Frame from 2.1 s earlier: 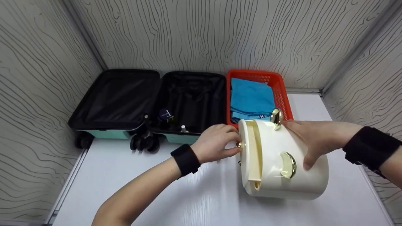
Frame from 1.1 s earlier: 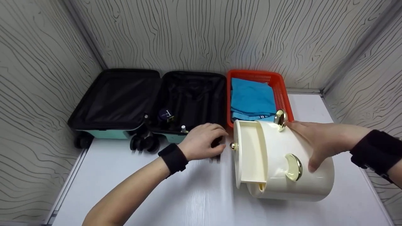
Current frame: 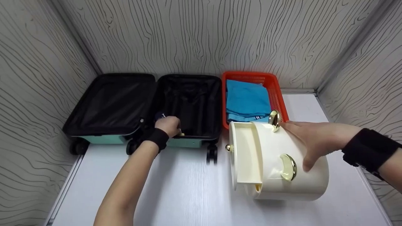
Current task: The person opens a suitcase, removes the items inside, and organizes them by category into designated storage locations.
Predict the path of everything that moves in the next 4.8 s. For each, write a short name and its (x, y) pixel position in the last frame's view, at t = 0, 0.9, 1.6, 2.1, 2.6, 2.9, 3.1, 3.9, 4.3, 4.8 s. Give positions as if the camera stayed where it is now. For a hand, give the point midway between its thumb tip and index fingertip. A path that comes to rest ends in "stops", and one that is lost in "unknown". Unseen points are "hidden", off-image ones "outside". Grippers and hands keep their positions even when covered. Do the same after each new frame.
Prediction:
yellow nail polish bottle with white cap: (182, 133) (237, 118) (249, 156) (249, 153) (247, 153) (247, 153) (247, 153) hidden hidden hidden
left hand: (185, 135) (239, 119) (255, 151) (251, 147) (247, 130) (232, 150) (234, 155) (251, 154) (256, 155) (249, 162)

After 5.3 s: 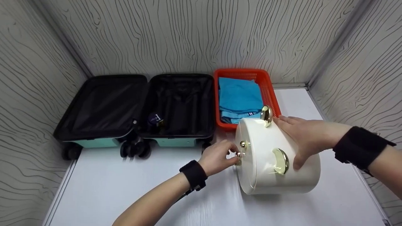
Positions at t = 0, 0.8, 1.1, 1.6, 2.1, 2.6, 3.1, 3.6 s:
black and gold lipstick: (160, 123) (160, 123) (160, 123) (160, 123) (160, 122) (161, 121) (164, 118) (199, 110)
left hand: (243, 162) (227, 161) (222, 162) (212, 151) (172, 126) (163, 129) (169, 128) (204, 118)

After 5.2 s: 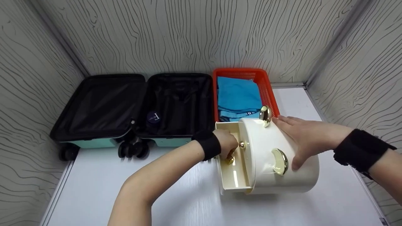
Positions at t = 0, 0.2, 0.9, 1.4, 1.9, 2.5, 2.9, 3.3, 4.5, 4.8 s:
left hand: (231, 160) (236, 162) (218, 161) (221, 162) (228, 162) (241, 162) (245, 161) (246, 162) (228, 169) (221, 170)

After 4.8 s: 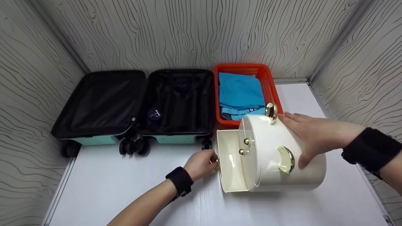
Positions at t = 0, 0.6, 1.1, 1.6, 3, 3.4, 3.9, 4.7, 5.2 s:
round navy cosmetic jar: (155, 115) (155, 115) hidden hidden (227, 138) (232, 152) (234, 161) (232, 161) (230, 161)
left hand: (222, 168) (199, 135) (171, 116) (164, 121) (233, 145) (237, 160) (236, 167) (237, 163) (216, 166)

